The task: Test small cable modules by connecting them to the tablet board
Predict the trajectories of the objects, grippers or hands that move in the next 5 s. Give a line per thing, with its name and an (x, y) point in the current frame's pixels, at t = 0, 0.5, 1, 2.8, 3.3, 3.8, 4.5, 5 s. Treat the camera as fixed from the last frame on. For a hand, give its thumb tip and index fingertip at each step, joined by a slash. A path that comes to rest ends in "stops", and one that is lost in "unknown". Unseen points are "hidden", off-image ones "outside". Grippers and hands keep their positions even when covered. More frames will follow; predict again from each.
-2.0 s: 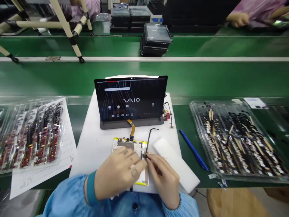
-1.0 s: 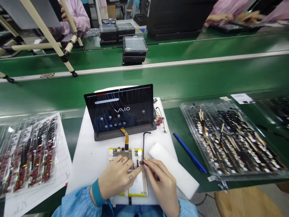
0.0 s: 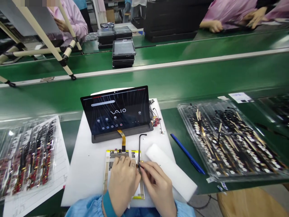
white foam block: (172, 171) (172, 171) (172, 171) hidden (146, 164) (145, 164) (149, 167) (152, 166)
left hand: (131, 164)/(134, 169) (125, 162)/(127, 168) (127, 167)/(131, 168) (119, 140)/(118, 126) (135, 173)/(137, 158) (132, 168)/(138, 160) (123, 175)/(131, 164) (125, 174)/(133, 160)

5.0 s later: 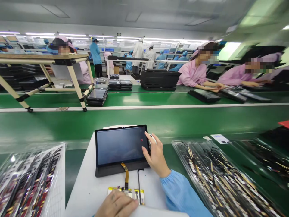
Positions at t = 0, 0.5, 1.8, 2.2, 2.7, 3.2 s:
white foam block: (156, 212) hidden (147, 203) (153, 204) (155, 203) (158, 215)
right hand: (144, 147)/(146, 135) (147, 148)/(152, 136) (148, 149)/(151, 140) (147, 149)/(150, 139) (140, 143)/(142, 132) (147, 170)/(145, 171)

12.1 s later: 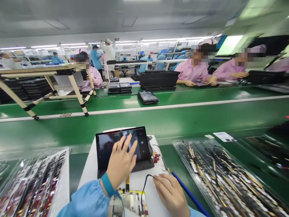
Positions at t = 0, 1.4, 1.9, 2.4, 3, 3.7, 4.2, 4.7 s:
black flex cable module: (144, 189) (140, 186) stops
white foam block: hidden hidden (143, 208) (144, 207) (137, 209) (137, 208) (137, 208) (142, 208)
left hand: (134, 151)/(138, 142) outside/(142, 210) outside/(142, 211) (138, 214)/(142, 210) (141, 216)/(142, 208) outside/(141, 211) (140, 215)/(141, 210) (140, 216)/(141, 209)
right hand: (160, 180)/(154, 180) (154, 178)/(149, 180) (151, 177)/(147, 175) (149, 159)/(145, 151) (139, 162)/(135, 150) (147, 159)/(144, 149) (147, 158)/(141, 150) (138, 169)/(133, 161)

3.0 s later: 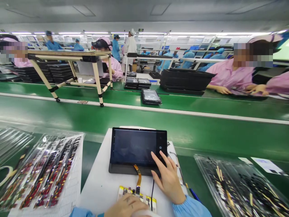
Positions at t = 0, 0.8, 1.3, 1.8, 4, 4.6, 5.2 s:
white foam block: (145, 214) (146, 213) (146, 214) outside hidden outside outside
right hand: (155, 167)/(154, 154) (165, 167)/(166, 156) (164, 166)/(161, 156) (152, 174)/(147, 164) (177, 170)/(170, 166) (154, 175)/(149, 167) (158, 175)/(154, 165)

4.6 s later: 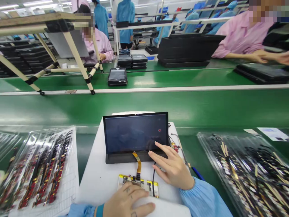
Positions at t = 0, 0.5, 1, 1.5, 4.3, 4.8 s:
white foam block: (163, 208) (164, 206) (163, 209) (161, 212) (189, 202) (189, 202)
left hand: (147, 213)/(153, 205) (148, 213)/(154, 205) outside/(153, 203) outside/(150, 200) unknown
right hand: (155, 162)/(149, 154) (159, 160)/(154, 151) (169, 157)/(161, 150) outside/(163, 202) unknown

